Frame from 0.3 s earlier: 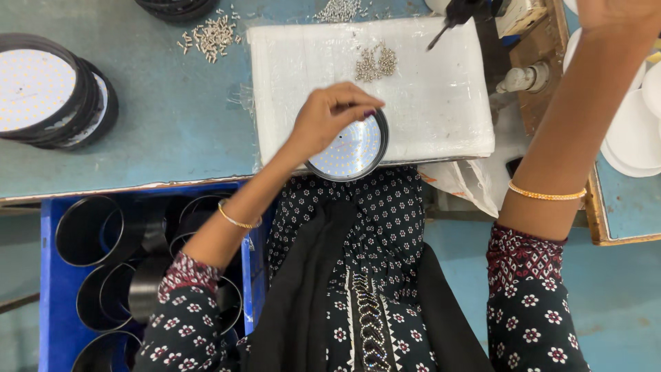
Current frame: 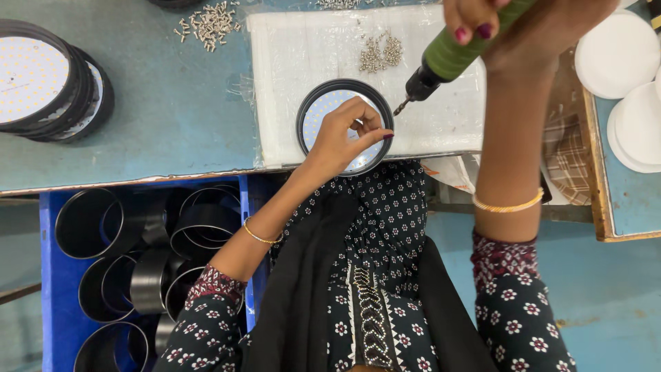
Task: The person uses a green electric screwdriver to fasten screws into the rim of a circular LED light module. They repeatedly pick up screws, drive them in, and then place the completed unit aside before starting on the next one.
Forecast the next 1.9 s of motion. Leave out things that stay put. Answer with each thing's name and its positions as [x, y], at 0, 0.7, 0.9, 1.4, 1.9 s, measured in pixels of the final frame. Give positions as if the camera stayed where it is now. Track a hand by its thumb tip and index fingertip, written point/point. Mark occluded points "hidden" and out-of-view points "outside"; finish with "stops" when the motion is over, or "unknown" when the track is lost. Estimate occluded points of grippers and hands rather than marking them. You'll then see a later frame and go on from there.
green electric screwdriver: hidden [475, 41] [472, 44] [464, 63] [477, 81]
small silver screw: hidden [385, 123] [382, 127] [375, 144] [376, 143]
left hand: [387, 134]/[377, 130] [385, 133]/[378, 129] [382, 138]/[374, 133] [355, 166]/[375, 144] [358, 163]/[360, 118]

